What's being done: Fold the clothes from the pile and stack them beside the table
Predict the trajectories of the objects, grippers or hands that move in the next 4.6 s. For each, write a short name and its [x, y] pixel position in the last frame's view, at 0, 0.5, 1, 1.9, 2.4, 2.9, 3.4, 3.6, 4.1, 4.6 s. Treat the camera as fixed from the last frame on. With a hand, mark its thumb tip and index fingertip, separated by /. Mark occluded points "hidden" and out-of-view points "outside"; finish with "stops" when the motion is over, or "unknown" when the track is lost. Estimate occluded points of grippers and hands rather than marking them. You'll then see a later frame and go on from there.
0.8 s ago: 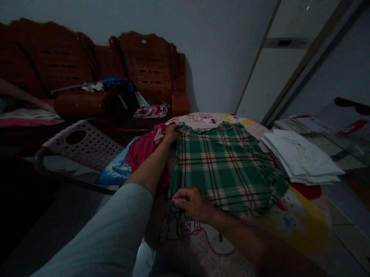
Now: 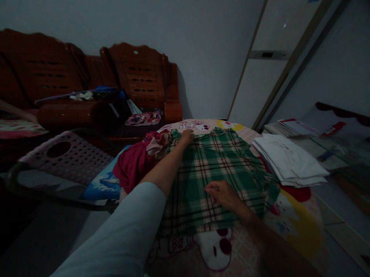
right hand: [207, 190]/[205, 194] [207, 192]/[204, 196] [206, 192]/[204, 197] [207, 193]/[206, 198] [207, 192]/[206, 197] [207, 192]/[205, 195] [198, 221]/[199, 215] [190, 225]/[193, 224] [196, 231]/[194, 236] [190, 228]/[190, 229]

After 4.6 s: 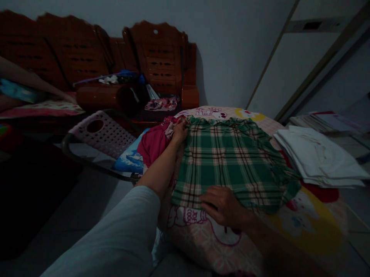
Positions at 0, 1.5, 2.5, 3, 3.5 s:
right hand: [203, 205]/[202, 205] [256, 199]/[251, 200] [291, 179]/[290, 176] [248, 175]/[244, 168] [235, 184]/[233, 188]

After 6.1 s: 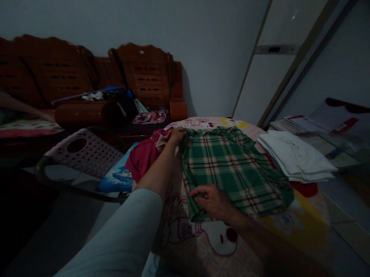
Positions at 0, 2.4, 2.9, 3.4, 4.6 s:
green plaid shirt: [228, 171] [238, 169] [231, 168] [218, 167] [213, 165]
right hand: [196, 201]/[188, 199] [213, 213]/[211, 213] [200, 213]/[198, 213] [184, 215]/[181, 214] [279, 190]/[277, 190]

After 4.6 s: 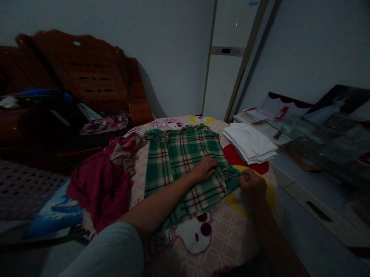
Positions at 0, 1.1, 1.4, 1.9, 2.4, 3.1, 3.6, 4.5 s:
left hand: [214, 171]/[219, 168] [228, 191]/[233, 186] [224, 205]/[223, 199] [221, 197]/[222, 196] [221, 197]/[221, 197] [235, 198]/[243, 188] [235, 200]/[243, 190] [235, 200]/[245, 194]
right hand: [242, 175]/[241, 175] [260, 181]/[256, 177] [258, 183]/[256, 180] [257, 182]/[255, 179] [258, 182]/[255, 179] [258, 175]/[257, 174] [221, 140]/[219, 138] [215, 136]/[212, 135]

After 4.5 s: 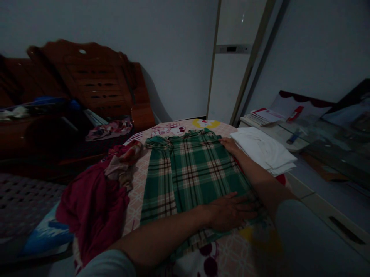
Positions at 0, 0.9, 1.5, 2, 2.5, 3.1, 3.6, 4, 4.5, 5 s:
green plaid shirt: [192, 178] [195, 177] [198, 178] [197, 181] [195, 178] [189, 186] [188, 186] [185, 183] stops
left hand: [247, 225]/[259, 217] [247, 221]/[249, 221] [239, 191]/[241, 189] [222, 147]/[225, 146] [225, 143]/[224, 143] [202, 135]/[203, 138] [185, 146]/[192, 142] [185, 147]/[191, 144] [202, 153]/[204, 147] [203, 153]/[205, 146]
right hand: [221, 143]/[218, 141] [256, 188]/[259, 187] [260, 188]/[260, 191] [256, 189]/[257, 193] [259, 195]/[259, 196] [238, 207]/[234, 205] [204, 226]/[199, 226] [213, 212]/[211, 214] [244, 216]/[242, 214] [242, 223]/[237, 215]

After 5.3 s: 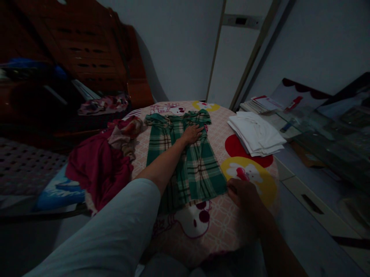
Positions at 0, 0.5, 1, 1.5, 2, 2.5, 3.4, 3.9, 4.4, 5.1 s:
green plaid shirt: [183, 157] [183, 159] [182, 159] [184, 161] [182, 159] [182, 158] [181, 156] [182, 156] [180, 147] [179, 137]
left hand: [201, 133]/[203, 128] [201, 132]/[201, 126] [203, 135]/[207, 129] [199, 128]/[201, 123] [163, 137]/[169, 134] [170, 139]/[176, 132] [172, 208]/[183, 192] [174, 201]/[180, 195] [163, 176]/[174, 179] [169, 164]/[175, 156]
right hand: [231, 189]/[228, 189] [235, 193]/[233, 195] [213, 174]/[208, 166] [204, 182]/[199, 167] [204, 181]/[199, 167] [206, 180]/[202, 168] [206, 201]/[201, 189] [206, 194]/[197, 190] [215, 165]/[207, 165] [205, 155]/[201, 156]

